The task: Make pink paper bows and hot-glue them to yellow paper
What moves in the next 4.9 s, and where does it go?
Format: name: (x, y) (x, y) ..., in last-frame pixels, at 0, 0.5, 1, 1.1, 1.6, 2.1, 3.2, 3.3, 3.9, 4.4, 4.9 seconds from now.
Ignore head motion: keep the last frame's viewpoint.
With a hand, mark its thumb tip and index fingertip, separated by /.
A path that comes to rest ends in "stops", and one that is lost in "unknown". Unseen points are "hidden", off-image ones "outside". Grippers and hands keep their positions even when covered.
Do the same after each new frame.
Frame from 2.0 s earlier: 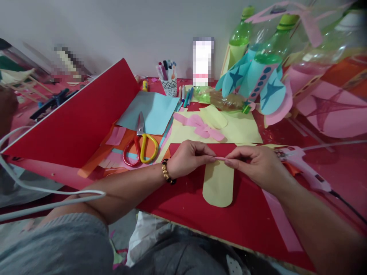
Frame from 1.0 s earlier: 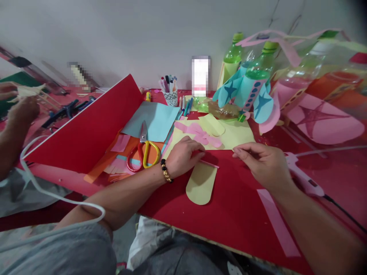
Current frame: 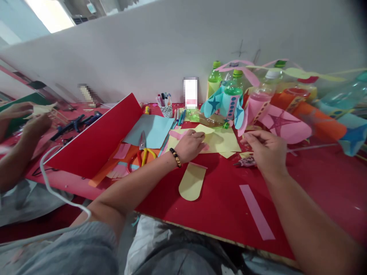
rounded yellow paper piece: (205, 131) (218, 185) (218, 185) (218, 185) (218, 185) (218, 185) (218, 186) (218, 188) (216, 188) stops
thin pink paper strip: hidden hidden hidden hidden hidden hidden hidden hidden (208, 184) (206, 171) (216, 165)
large yellow paper sheet: (210, 141) (210, 141) (210, 141) (208, 140) (207, 143) (209, 144) (201, 141) stops
pink paper bow cutouts: (178, 135) (178, 135) (195, 144) (198, 145) (197, 149) (200, 158) (182, 142) stops
left hand: (207, 144)/(206, 143) (202, 212)/(210, 203) (191, 144)/(192, 137) (194, 139)/(192, 132) (190, 136)/(189, 136) (189, 144)/(189, 144) (181, 123)/(183, 117) (184, 130)/(188, 124) (199, 201)/(207, 190) (197, 184)/(206, 179) (214, 163)/(214, 162)
right hand: (247, 135)/(243, 136) (236, 142)/(233, 141) (222, 154)/(218, 154) (221, 154)/(217, 155) (220, 155)/(216, 155) (219, 156)/(216, 158) (215, 169)/(210, 167) (215, 173)/(210, 172) (216, 178)/(216, 173) (214, 177)/(216, 172) (217, 164)/(225, 170)

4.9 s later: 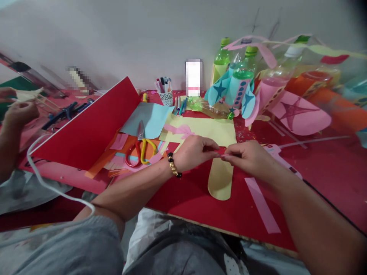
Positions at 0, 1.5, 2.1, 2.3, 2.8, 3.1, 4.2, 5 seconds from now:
rounded yellow paper piece: (221, 179) (218, 180) (220, 167) (221, 168) (221, 170) stops
thin pink paper strip: (221, 157) (220, 162) (223, 167) (223, 166) (224, 164) (224, 164) stops
left hand: (219, 155)/(218, 154) (216, 163)/(218, 161) (216, 186)/(212, 183) (214, 177)/(216, 178) (214, 178)/(213, 176) (215, 178)/(214, 177) (219, 179)/(225, 171) (221, 180)/(229, 169)
right hand: (222, 156)/(230, 162) (228, 169)/(240, 173) (227, 169)/(240, 176) (226, 169)/(239, 176) (227, 175)/(241, 179) (231, 174)/(242, 179) (231, 174)/(241, 178) (272, 164)/(292, 166)

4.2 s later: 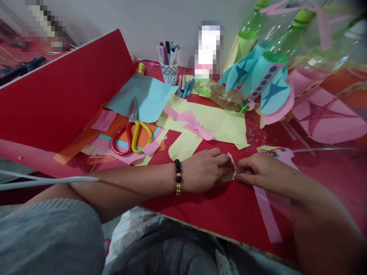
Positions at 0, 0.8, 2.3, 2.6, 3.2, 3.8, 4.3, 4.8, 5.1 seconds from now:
pink hot glue gun: (284, 156) (282, 159) hidden (294, 149) (275, 148) (288, 147) (278, 152) stops
right hand: (238, 176)/(249, 182) (282, 169)/(302, 174) unknown

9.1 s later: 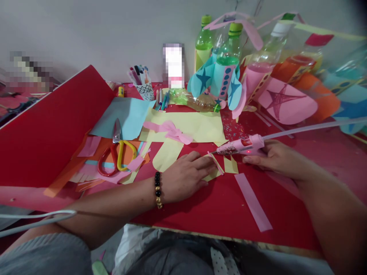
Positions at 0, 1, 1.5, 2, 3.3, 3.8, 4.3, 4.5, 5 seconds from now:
pink hot glue gun: (244, 145) (244, 147) (248, 152) (254, 156) (261, 154) (263, 141) (259, 130) stops
left hand: (209, 182)/(216, 171) (210, 182)/(215, 172) (209, 183)/(214, 174) (210, 183)/(214, 175) (209, 182)/(214, 173) (209, 183)/(216, 170) (209, 183)/(216, 170) (209, 183)/(216, 170) (208, 182)/(207, 177)
right hand: (243, 159)/(238, 152) (244, 161)/(236, 150) (250, 165)/(242, 158) (256, 170)/(243, 158) (264, 169)/(254, 158) (264, 158)/(271, 154) (256, 142)/(265, 143) (258, 140)/(263, 138) (231, 170)/(225, 141)

